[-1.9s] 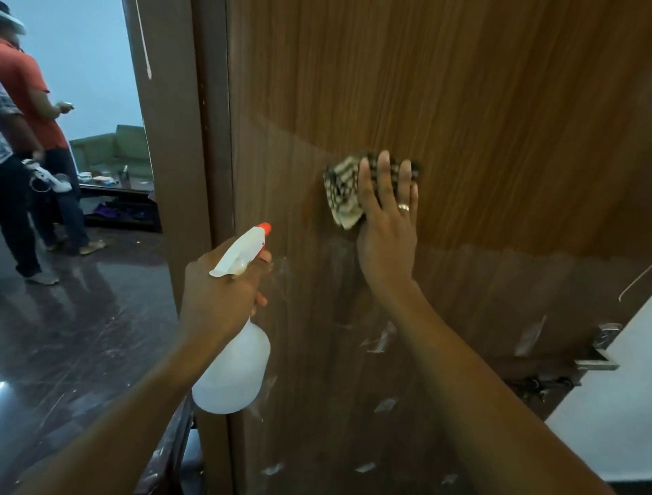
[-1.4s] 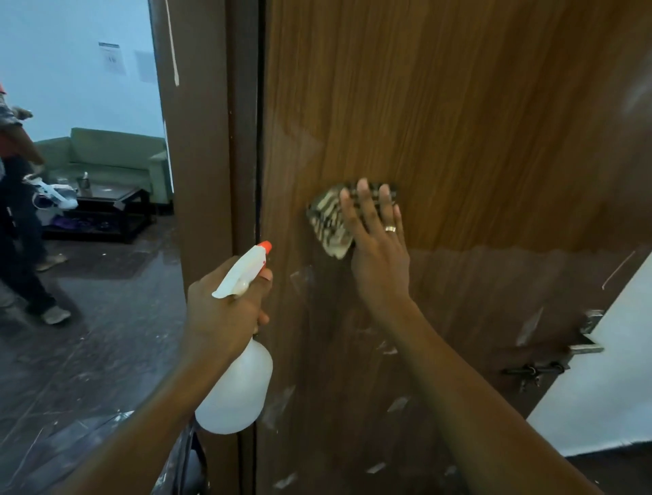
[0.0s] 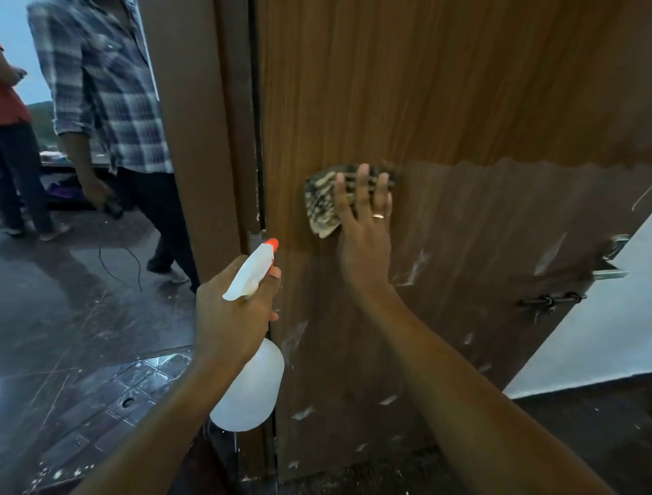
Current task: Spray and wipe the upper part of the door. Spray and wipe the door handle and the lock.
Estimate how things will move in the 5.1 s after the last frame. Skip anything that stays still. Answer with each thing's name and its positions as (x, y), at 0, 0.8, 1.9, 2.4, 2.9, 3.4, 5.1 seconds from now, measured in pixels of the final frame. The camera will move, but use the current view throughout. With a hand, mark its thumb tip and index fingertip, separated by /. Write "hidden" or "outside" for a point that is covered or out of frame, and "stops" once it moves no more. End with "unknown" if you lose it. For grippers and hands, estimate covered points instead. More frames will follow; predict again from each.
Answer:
white spray bottle with orange nozzle: (250, 349) (333, 343) (466, 339) (511, 317) (551, 304) (580, 294) outside
striped cleaning cloth: (343, 196) (378, 231) (470, 208) (526, 194) (570, 181) outside (631, 275)
left hand: (271, 269)/(274, 266) (349, 260)/(329, 254) (485, 262)/(446, 254) (531, 250)/(496, 249) (560, 237)/(535, 242) (587, 234)/(564, 236) outside
right hand: (355, 218)/(343, 176) (391, 249)/(376, 217) (477, 226)/(475, 192) (530, 213)/(533, 177) (569, 195)/(579, 163) outside (639, 277)/(630, 266)

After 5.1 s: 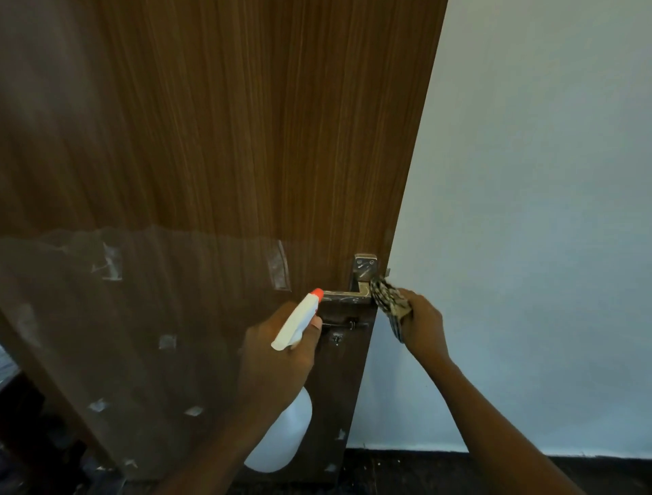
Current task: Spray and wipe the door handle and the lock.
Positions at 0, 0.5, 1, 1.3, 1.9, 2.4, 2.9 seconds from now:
white spray bottle with orange nozzle: (284, 393) (323, 411) (317, 409) (330, 394) (300, 403) (299, 411) (270, 423)
striped cleaning cloth: (391, 303) (402, 300) (378, 279) (344, 280) (298, 295) (365, 299) (361, 319)
left hand: (322, 311)/(320, 306) (344, 351)/(327, 340) (335, 347)/(319, 337) (352, 331)/(337, 322) (310, 335)/(307, 324) (310, 347)/(303, 343) (283, 355)/(274, 355)
right hand: (396, 306)/(398, 292) (409, 306)/(412, 290) (392, 294)/(395, 270) (351, 293)/(353, 273) (305, 301)/(305, 272) (361, 314)/(376, 299) (365, 324)/(376, 318)

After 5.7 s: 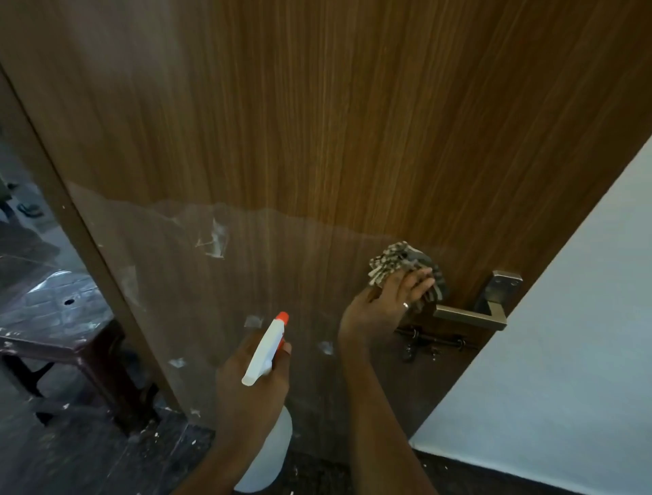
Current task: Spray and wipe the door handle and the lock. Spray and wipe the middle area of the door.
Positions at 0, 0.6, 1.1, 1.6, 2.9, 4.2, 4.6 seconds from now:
white spray bottle with orange nozzle: (264, 410) (268, 379) (269, 379) (232, 356) (93, 297) hidden (81, 349)
striped cleaning cloth: (404, 272) (403, 264) (362, 265) (326, 260) (244, 233) hidden (109, 256)
left hand: (289, 339)/(275, 342) (293, 319)/(281, 313) (286, 317)/(273, 309) (252, 295)/(244, 297) (118, 250)/(116, 248) unknown
right hand: (381, 287)/(405, 265) (380, 279)/(401, 248) (337, 288)/(347, 252) (310, 286)/(309, 250) (225, 250)/(246, 219) unknown

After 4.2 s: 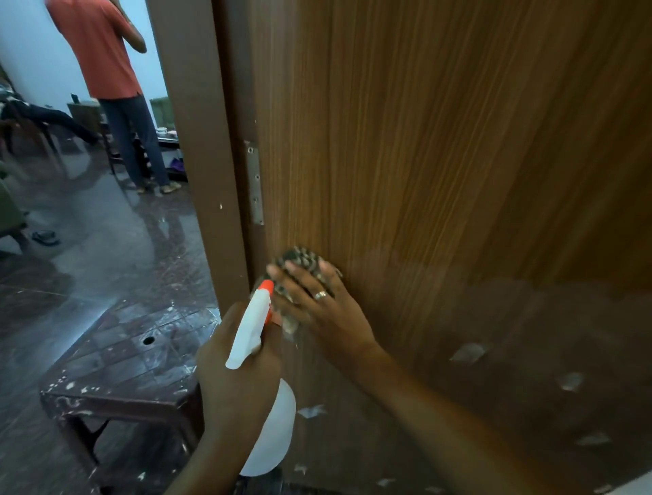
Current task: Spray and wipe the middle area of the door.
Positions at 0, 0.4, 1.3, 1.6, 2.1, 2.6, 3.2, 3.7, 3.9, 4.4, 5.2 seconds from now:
white spray bottle with orange nozzle: hidden (273, 417) (332, 427) (336, 419) (358, 406) (391, 408) (441, 430) (496, 466) (506, 465) (515, 470) (534, 472)
striped cleaning cloth: hidden (273, 275) (395, 258) (408, 324) (440, 328) (507, 320) (595, 334) (600, 347) (588, 358) outside outside

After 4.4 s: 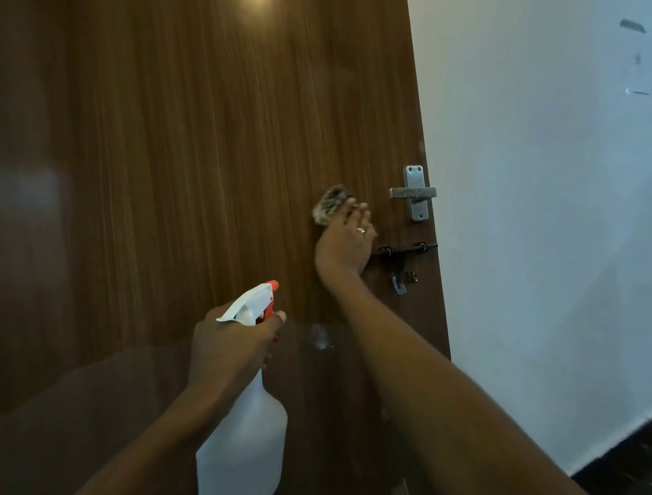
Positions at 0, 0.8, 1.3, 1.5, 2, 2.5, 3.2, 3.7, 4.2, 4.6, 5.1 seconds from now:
white spray bottle with orange nozzle: (244, 406) (275, 406) (280, 407) (303, 400) (336, 402) (327, 420) (302, 458) (287, 461) (244, 470) (201, 485) outside
striped cleaning cloth: (333, 206) (348, 266) (374, 282) (363, 279) (435, 263) (439, 278) (362, 317) (334, 333) (303, 339) (294, 314) (247, 342)
left hand: (277, 311)/(251, 298) (305, 316)/(284, 306) (314, 321)/(292, 313) (341, 313)/(314, 311) (363, 318)/(335, 306) (353, 330)/(326, 317) (325, 365)/(301, 360) (304, 366)/(289, 360) (262, 373)/(246, 363) (219, 382)/(203, 377) (152, 411)/(139, 417)
right hand: (327, 232)/(358, 197) (342, 284)/(351, 252) (371, 293)/(390, 273) (361, 297)/(377, 271) (442, 271)/(444, 270) (442, 286)/(446, 284) (367, 327)/(376, 311) (332, 354)/(341, 325) (303, 373)/(304, 331) (295, 340)/(297, 300) (238, 371)/(233, 325)

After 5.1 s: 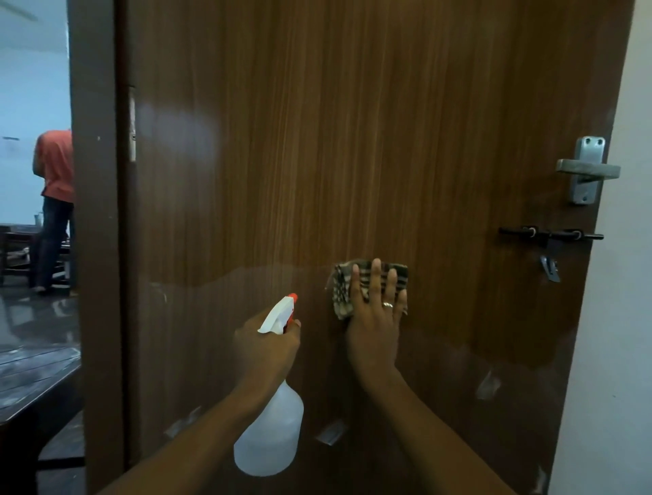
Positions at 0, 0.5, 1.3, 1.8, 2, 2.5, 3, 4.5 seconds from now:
white spray bottle with orange nozzle: (271, 396) (226, 405) (134, 415) (76, 442) (67, 458) (75, 472) (129, 464) (260, 455)
striped cleaning cloth: (367, 286) (351, 294) (220, 306) (167, 329) (194, 352) (211, 381) (263, 382) (378, 387)
left hand: (294, 317)/(281, 319) (252, 321)/(236, 318) (162, 328)/(152, 315) (115, 349)/(113, 327) (105, 365)/(103, 340) (117, 378)/(118, 357) (164, 374)/(151, 361) (288, 377)/(271, 366)
right hand: (352, 309)/(360, 267) (339, 316)/(345, 276) (222, 333)/(203, 297) (158, 377)/(132, 337) (197, 378)/(178, 341) (216, 405)/(197, 369) (263, 407)/(252, 369) (366, 414)/(373, 368)

